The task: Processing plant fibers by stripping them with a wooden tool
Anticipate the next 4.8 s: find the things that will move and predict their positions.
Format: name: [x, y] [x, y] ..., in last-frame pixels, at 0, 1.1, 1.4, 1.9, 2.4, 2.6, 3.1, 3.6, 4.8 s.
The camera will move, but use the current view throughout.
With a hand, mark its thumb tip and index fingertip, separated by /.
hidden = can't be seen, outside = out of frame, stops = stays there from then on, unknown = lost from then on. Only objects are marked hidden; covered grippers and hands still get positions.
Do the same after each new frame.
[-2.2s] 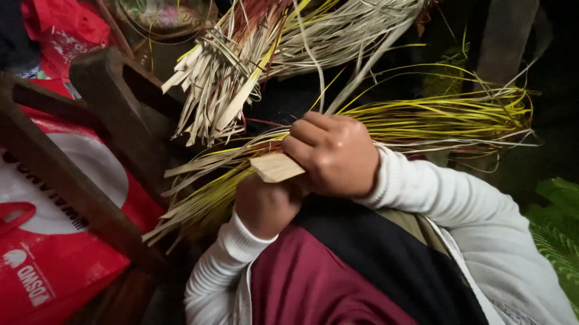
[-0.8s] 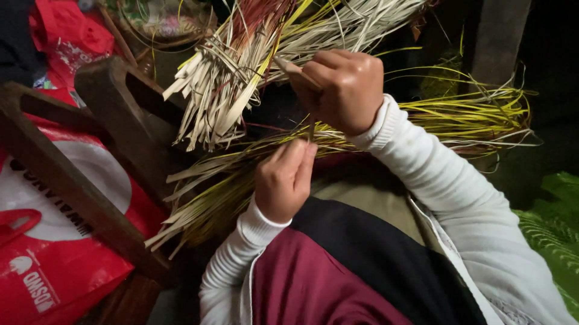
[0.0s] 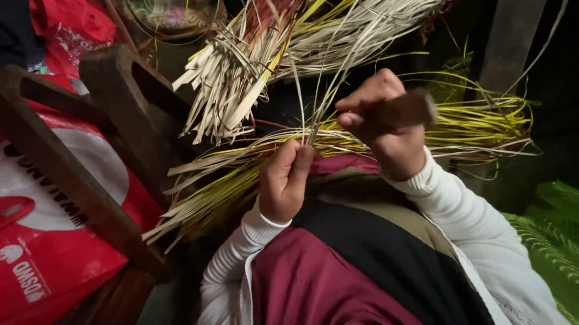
flat wooden stripping tool: [405, 110] [377, 132] [365, 128] [375, 107] [383, 88] [386, 79] [438, 34] [472, 62] [406, 68]
few long pale fiber strips: [335, 86] [344, 86] [344, 85] [339, 96] [337, 97] [338, 95] [339, 85] [346, 94] [346, 91]
left hand: [306, 151]/[303, 169] [319, 157]/[315, 162] [320, 156]/[321, 157] [319, 156]/[317, 163] [318, 157]/[315, 165] [319, 158]/[317, 164] [304, 160]/[306, 167] [311, 158]/[306, 166] [309, 160]/[303, 169]
right hand: [340, 117]/[345, 106] [329, 122]/[330, 115] [339, 112]/[339, 113] [344, 95]/[347, 99] [346, 82]/[353, 83] [350, 73]/[357, 77] [398, 29]/[401, 33] [432, 56]/[437, 60] [414, 45]/[403, 35]

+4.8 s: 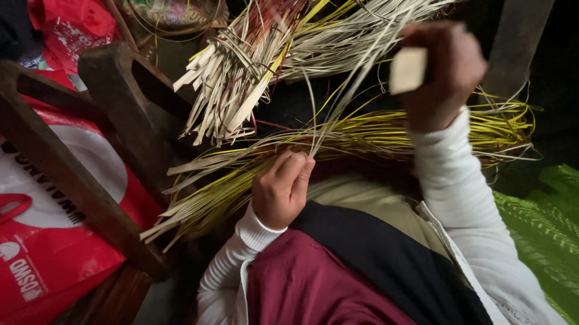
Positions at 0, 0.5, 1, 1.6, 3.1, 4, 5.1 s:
flat wooden stripping tool: [410, 70] [396, 100] [385, 104] [362, 107] [461, 93] [422, 71] [364, 63]
few long pale fiber strips: [349, 92] [347, 94] [335, 89] [339, 99] [324, 92] [326, 95] [324, 112]
left hand: [311, 162]/[304, 171] [312, 163]/[311, 172] [302, 162]/[313, 170] [306, 165]/[320, 175] [303, 151]/[317, 163] [304, 140]/[307, 140] [321, 157]/[320, 158]
right hand: [419, 47]/[408, 36] [357, 121]/[359, 99] [358, 90]/[393, 121] [325, 137]/[319, 130] [510, 61]/[484, 63] [389, 82]/[386, 57] [341, 51]/[353, 48]

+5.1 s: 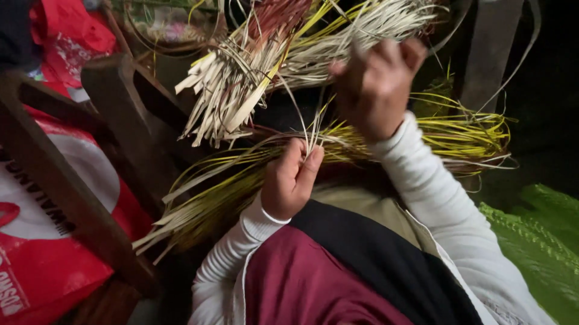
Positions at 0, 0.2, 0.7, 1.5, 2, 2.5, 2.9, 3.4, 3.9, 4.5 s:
flat wooden stripping tool: [355, 68] [409, 34] [382, 106] [344, 108] [400, 109] [356, 131] [342, 124] [304, 163] [330, 91] [332, 190]
few long pale fiber strips: [318, 113] [326, 107] [334, 88] [331, 89] [328, 89] [333, 87] [331, 86] [346, 82] [309, 155] [369, 77]
left hand: [316, 155]/[315, 158] [317, 155]/[311, 164] [310, 150]/[315, 152] [302, 149]/[306, 154] [306, 152]/[312, 152] [309, 155]/[307, 155] [317, 160]/[324, 148] [314, 170]/[312, 171] [321, 179]/[322, 182] [305, 158]/[305, 168]
right hand: [333, 57]/[344, 54] [373, 28]/[391, 51] [357, 105]/[341, 105] [319, 126]/[325, 126] [370, 123]/[333, 118] [317, 149]/[322, 113] [310, 146]/[322, 133] [312, 141]/[318, 144] [305, 80]/[333, 92] [327, 168]/[290, 161]

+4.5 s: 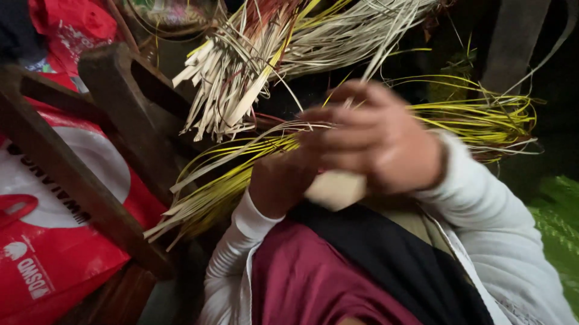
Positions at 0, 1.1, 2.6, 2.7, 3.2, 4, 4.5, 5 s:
flat wooden stripping tool: [335, 190] [422, 21] [299, 173] [296, 157] [323, 68] [350, 95] [367, 111] [375, 107]
few long pale fiber strips: [376, 63] [321, 100] [374, 92] [363, 84] [302, 139] [324, 89] [330, 89] [323, 88]
left hand: [310, 150]/[309, 161] [294, 152]/[308, 164] [302, 178]/[298, 167] [305, 175]/[303, 179] [268, 189]/[274, 185] [291, 140]/[300, 146] [301, 149]/[312, 158] [301, 143]/[303, 146]
right hand: [329, 168]/[291, 158] [373, 6]/[404, 6] [281, 156]/[315, 159] [274, 142]/[312, 147] [303, 65]/[326, 81] [347, 171]/[331, 148] [315, 135]/[326, 128] [334, 136]/[342, 113]

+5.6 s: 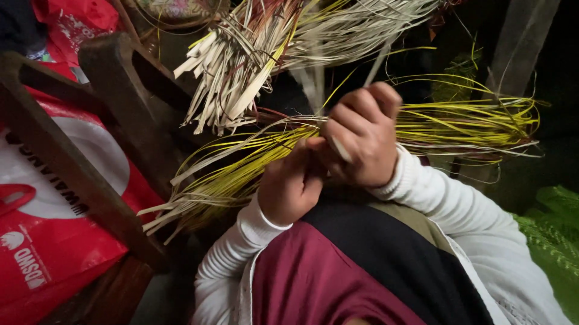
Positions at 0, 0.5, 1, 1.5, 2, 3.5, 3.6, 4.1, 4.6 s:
flat wooden stripping tool: [338, 149] [345, 78] [405, 78] [346, 91] [407, 72] [391, 63] [412, 63] [375, 126] [362, 62]
few long pale fiber strips: [317, 86] [332, 131] [299, 86] [309, 118] [305, 88] [317, 92] [302, 92] [326, 89] [311, 125]
left hand: [314, 169]/[321, 142] [329, 266]/[319, 262] [309, 157]/[303, 161] [336, 205]/[321, 214] [308, 144]/[320, 148] [319, 159]/[319, 171] [310, 146]/[311, 160] [322, 155]/[319, 156] [340, 201]/[312, 208]
right hand: [317, 142]/[338, 140] [339, 97]/[325, 97] [383, 79]/[349, 77] [322, 107]/[328, 106] [396, 58]/[357, 76] [363, 58]/[351, 48] [392, 84]/[358, 70] [358, 143]/[343, 136] [345, 79]/[351, 90]

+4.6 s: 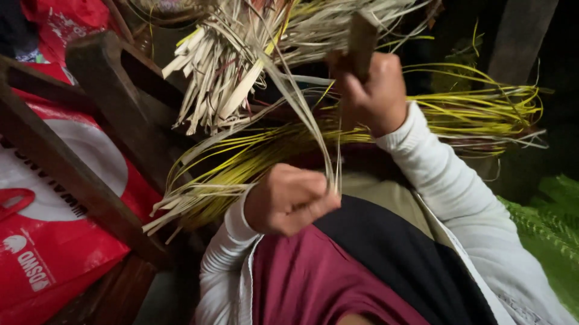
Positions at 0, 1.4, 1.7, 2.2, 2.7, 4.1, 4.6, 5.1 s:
flat wooden stripping tool: [359, 54] [395, 143] [342, 153] [380, 25] [355, 138] [371, 108] [367, 116] [333, 116]
few long pale fiber strips: [308, 122] [300, 87] [306, 88] [324, 131] [302, 91] [309, 84] [310, 80] [300, 89]
left hand: [338, 201]/[310, 208] [312, 131]/[306, 135] [321, 156]/[323, 135] [333, 212]/[339, 210] [321, 166]/[323, 139] [332, 163]/[341, 156] [317, 159]/[322, 160] [312, 169]/[299, 176]
right hand: [342, 72]/[348, 83] [367, 143]/[336, 115] [323, 134]/[338, 136] [347, 30]/[371, 59] [335, 143]/[335, 138] [336, 141]/[340, 117] [355, 147]/[335, 150] [302, 133]/[327, 129]

